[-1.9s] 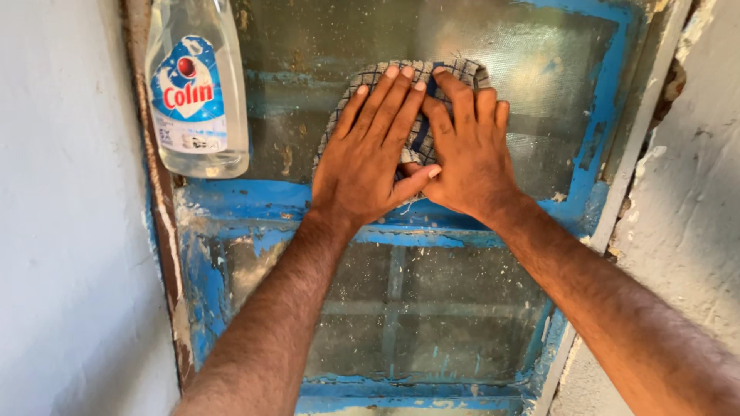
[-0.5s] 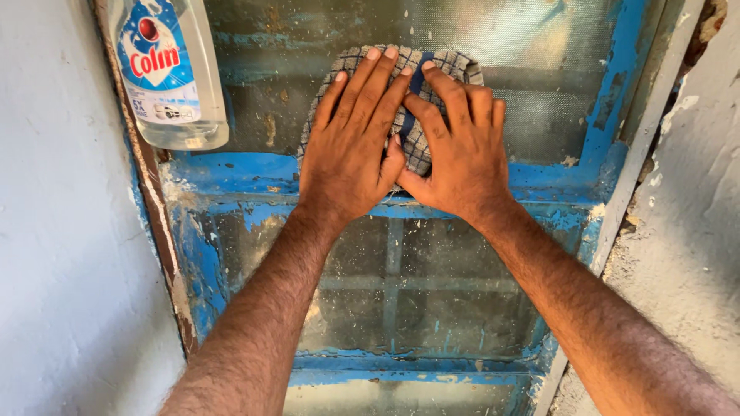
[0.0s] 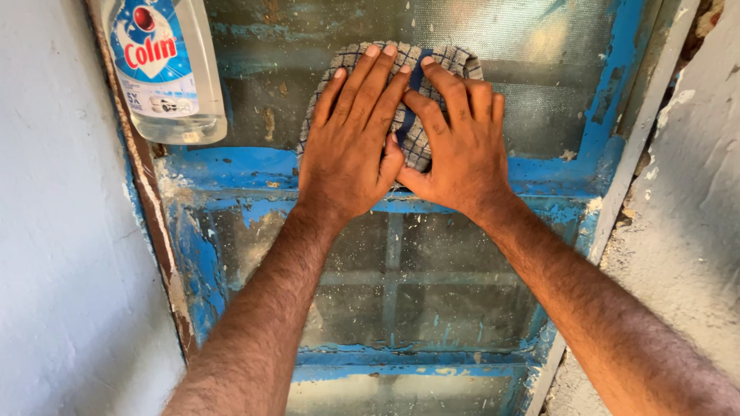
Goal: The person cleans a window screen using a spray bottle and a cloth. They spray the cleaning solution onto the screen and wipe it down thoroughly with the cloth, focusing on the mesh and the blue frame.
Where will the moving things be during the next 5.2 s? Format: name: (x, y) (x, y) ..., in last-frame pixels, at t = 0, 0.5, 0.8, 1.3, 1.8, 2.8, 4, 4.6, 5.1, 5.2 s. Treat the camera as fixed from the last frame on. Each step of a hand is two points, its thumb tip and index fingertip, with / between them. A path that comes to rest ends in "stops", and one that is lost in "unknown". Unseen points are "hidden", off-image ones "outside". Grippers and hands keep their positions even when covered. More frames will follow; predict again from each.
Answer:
checkered cloth with blue stripe: (397, 111) (395, 112) (395, 115) (395, 120) (388, 123) (440, 40) (406, 23) (531, 20) (478, 17) (420, 3)
left hand: (391, 137)/(399, 67) (390, 139)/(399, 72) (391, 141)/(396, 73) (394, 148)/(392, 84) (386, 144)/(382, 80) (437, 57)/outside (393, 38)/outside (522, 46)/outside (464, 17)/outside (405, 4)/outside
right hand: (394, 144)/(408, 91) (396, 144)/(408, 93) (395, 147)/(407, 96) (400, 158)/(408, 103) (395, 164)/(402, 96) (439, 77)/outside (415, 61)/outside (540, 63)/outside (485, 51)/outside (429, 40)/outside

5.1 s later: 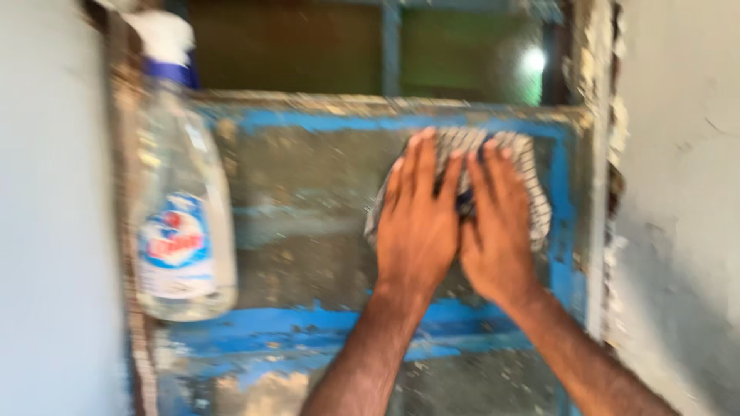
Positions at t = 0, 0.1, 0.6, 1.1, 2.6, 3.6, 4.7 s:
checkered cloth with blue stripe: (460, 194) (408, 188) (331, 155) (478, 156) outside outside outside
left hand: (449, 195)/(450, 150) (394, 189)/(391, 146) (321, 154)/(305, 105) (473, 166)/(480, 110) outside/(403, 395) outside outside
right hand: (472, 218)/(474, 155) (420, 215)/(413, 147) (348, 182)/(330, 114) (487, 184)/(502, 117) outside/(413, 386) outside/(508, 412) outside

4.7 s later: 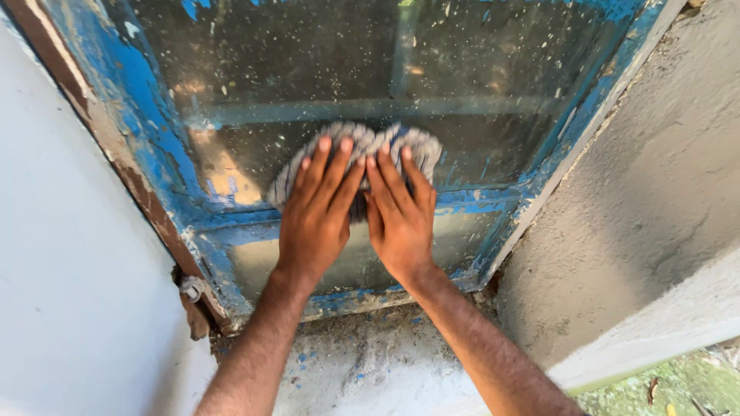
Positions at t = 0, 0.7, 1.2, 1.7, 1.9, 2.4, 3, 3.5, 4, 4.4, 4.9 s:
checkered cloth with blue stripe: (358, 170) (241, 79) (239, 163) (224, 121) (246, 199) (210, 154) (231, 197) (231, 205) (255, 223) (317, 224) (396, 170)
left hand: (342, 193)/(360, 159) (223, 117)/(213, 53) (234, 173)/(203, 134) (213, 139)/(194, 96) (229, 216)/(218, 185) (193, 185)/(162, 146) (212, 219)/(192, 187) (218, 226)/(204, 197) (237, 252)/(227, 226) (306, 251)/(298, 231) (378, 203)/(379, 172)
right hand: (371, 192)/(371, 161) (274, 112)/(238, 50) (254, 180)/(216, 136) (230, 152)/(213, 103) (252, 226)/(231, 190) (235, 185)/(186, 153) (240, 218)/(205, 188) (246, 228)/(215, 200) (273, 254)/(244, 230) (335, 253)/(318, 230) (409, 205)/(399, 168)

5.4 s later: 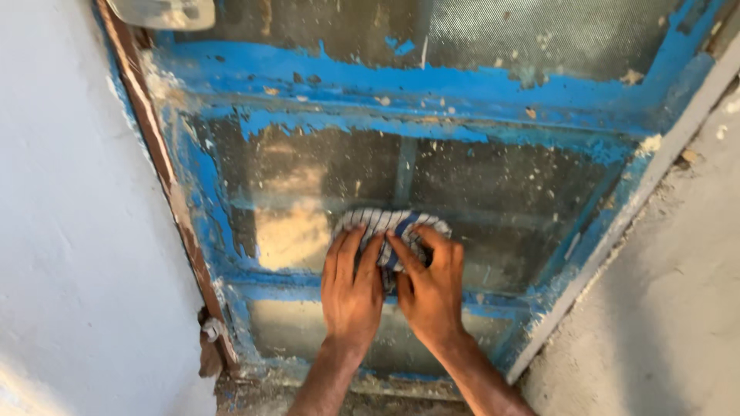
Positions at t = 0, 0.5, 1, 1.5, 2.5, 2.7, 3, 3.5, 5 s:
checkered cloth with blue stripe: (391, 243) (373, 219) (358, 178) (256, 180) (497, 200) (508, 198) (486, 245) (485, 202) (369, 269)
left hand: (370, 260)/(376, 235) (370, 232)/(371, 203) (348, 208)/(348, 167) (247, 205)/(227, 165) (505, 214)/(517, 175) (515, 219)/(530, 181) (485, 266)/(503, 239) (490, 221)/(501, 191) (359, 279)/(363, 264)
right hand: (406, 268)/(393, 236) (392, 241)/(385, 205) (354, 207)/(368, 161) (255, 212)/(240, 170) (521, 215)/(529, 177) (539, 219)/(554, 176) (502, 262)/(522, 236) (509, 222)/(517, 191) (390, 282)/(375, 267)

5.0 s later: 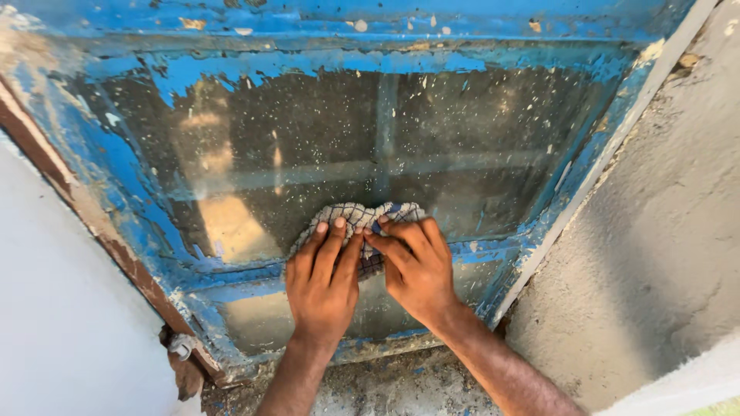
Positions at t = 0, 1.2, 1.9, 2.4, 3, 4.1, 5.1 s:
checkered cloth with blue stripe: (364, 237) (330, 231) (293, 203) (298, 264) (285, 298) (364, 283) (371, 284)
left hand: (353, 250)/(356, 232) (301, 253)/(303, 230) (275, 226)/(250, 190) (270, 282)/(276, 260) (273, 325)/(273, 296) (363, 307)/(355, 276) (360, 304)/(362, 273)
right hand: (390, 247)/(372, 233) (346, 247)/(318, 221) (295, 229)/(259, 192) (311, 278)/(286, 259) (299, 321)/(281, 301) (384, 298)/(365, 278) (394, 309)/(375, 278)

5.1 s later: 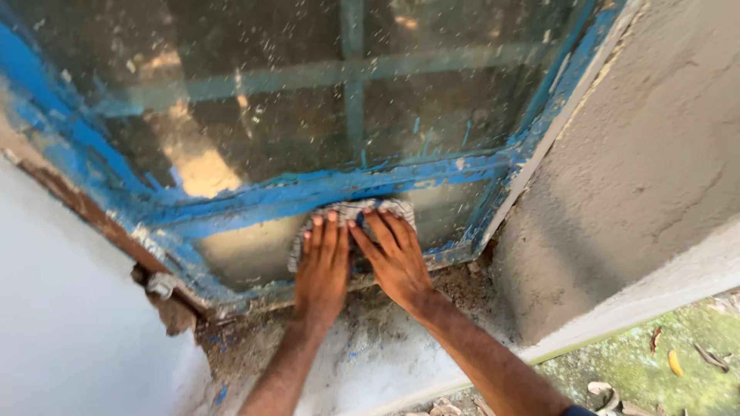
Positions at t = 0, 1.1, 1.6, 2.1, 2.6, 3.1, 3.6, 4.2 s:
checkered cloth with blue stripe: (353, 231) (442, 211) (396, 248) (349, 229) (346, 241) (313, 266) (246, 233) (257, 272)
left hand: (341, 253)/(342, 219) (426, 241)/(451, 204) (372, 275)/(388, 256) (341, 257)/(347, 225) (328, 270)/(331, 239) (297, 287)/(296, 271) (240, 255)/(224, 238) (254, 298)/(241, 277)
right hand: (378, 256)/(355, 223) (450, 224)/(466, 199) (411, 260)/(404, 245) (361, 238)/(352, 222) (354, 245)/(340, 236) (326, 281)/(308, 268) (264, 250)/(234, 234) (270, 281)/(254, 278)

